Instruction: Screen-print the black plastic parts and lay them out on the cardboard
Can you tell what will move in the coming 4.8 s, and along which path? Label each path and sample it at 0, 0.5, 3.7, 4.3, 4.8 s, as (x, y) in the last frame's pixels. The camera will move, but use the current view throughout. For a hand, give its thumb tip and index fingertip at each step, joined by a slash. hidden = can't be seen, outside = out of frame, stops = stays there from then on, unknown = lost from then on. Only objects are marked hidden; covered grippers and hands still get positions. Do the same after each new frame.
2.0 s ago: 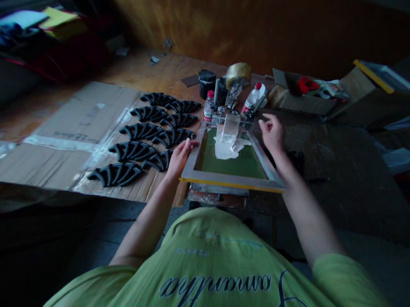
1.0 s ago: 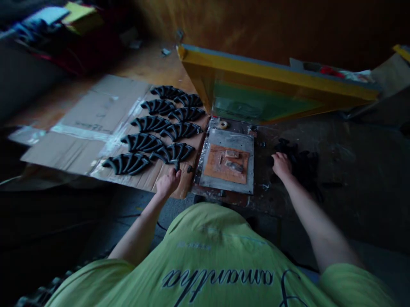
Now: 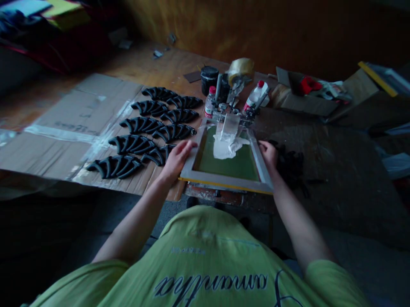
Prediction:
ink squeegee: (229, 128) (221, 152) (229, 130) (222, 157) (224, 162)
left hand: (192, 142)/(196, 142) (197, 163)/(193, 156) (194, 145)/(197, 145) (197, 163)/(194, 154) (198, 163)/(194, 154)
right hand: (253, 143)/(250, 139) (226, 158)/(223, 160) unknown

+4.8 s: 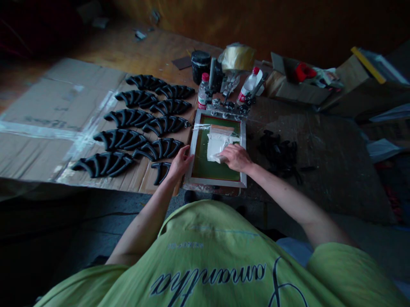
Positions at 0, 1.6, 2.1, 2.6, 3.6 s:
screen-printing frame with green mesh: (218, 150) (245, 82) (245, 82) (227, 142) (218, 149)
ink squeegee: (222, 154) hidden hidden (225, 111) (220, 156)
black plastic handle part: hidden (266, 145) (218, 153) hidden hidden
left hand: (194, 156)/(190, 147) (153, 174)/(148, 180) (161, 122)/(168, 128) (187, 123)/(193, 127) (193, 154)/(190, 147)
right hand: (220, 156)/(218, 155) (264, 147)/(263, 144) (226, 154)/(217, 150) (251, 137)/(249, 134) (224, 158)/(220, 160)

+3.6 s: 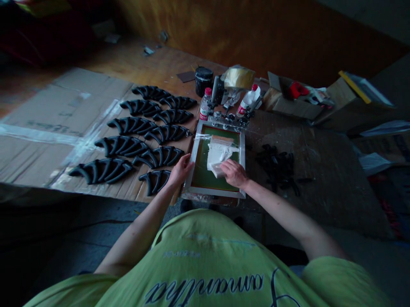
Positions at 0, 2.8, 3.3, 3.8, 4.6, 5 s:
screen-printing frame with green mesh: (217, 159) (224, 159) (218, 159) (219, 159) (248, 100) (248, 100)
ink squeegee: (220, 166) (226, 132) (221, 161) (222, 165) hidden hidden
black plastic handle part: hidden hidden hidden hidden (219, 161) (200, 168)
left hand: (194, 163)/(190, 155) (190, 143)/(194, 144) (193, 163)/(190, 154) (193, 162)/(190, 155) (186, 102)/(196, 106) (208, 167)/(209, 174)
right hand: (224, 168)/(220, 169) (253, 143)/(252, 139) (225, 164)/(221, 166) (221, 168)/(218, 168) (222, 162)/(226, 162) (206, 171)/(206, 171)

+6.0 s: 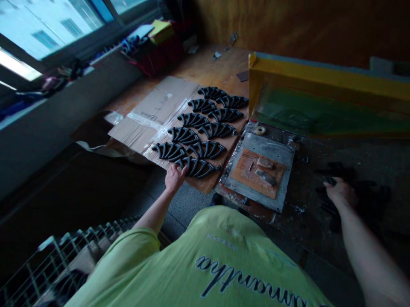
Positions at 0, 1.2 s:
left hand: (187, 168)/(179, 167) (201, 180)/(187, 168)

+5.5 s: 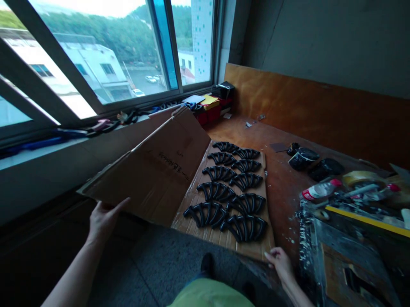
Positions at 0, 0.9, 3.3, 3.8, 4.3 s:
flattened cardboard sheet: (195, 183) (224, 192) (256, 204) (243, 200) (248, 205)
left hand: (131, 200)/(120, 200) (194, 236)/(197, 250) (236, 262)/(229, 265) (259, 271)/(245, 271) unknown
right hand: (265, 251)/(273, 253) (184, 268)/(189, 215) (291, 183)/(290, 178) unknown

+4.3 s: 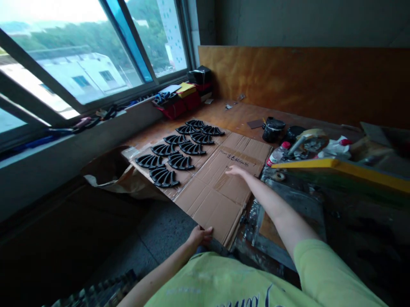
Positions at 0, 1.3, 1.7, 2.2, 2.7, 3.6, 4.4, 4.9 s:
screen-printing frame with green mesh: (340, 179) (340, 179) (340, 179) (340, 179) (340, 179) (341, 195) (292, 223) (292, 221)
ink squeegee: hidden hidden hidden hidden hidden (344, 176) (300, 208) (301, 226)
pile of black plastic parts: hidden (395, 270) (396, 269) (375, 257) (385, 267) outside stops
right hand: (226, 175)/(227, 169) outside outside/(399, 269) (405, 232)/(406, 232) (366, 232)/(367, 222) (372, 223)/(361, 218) (298, 217)/(296, 216) (302, 232)/(296, 232)

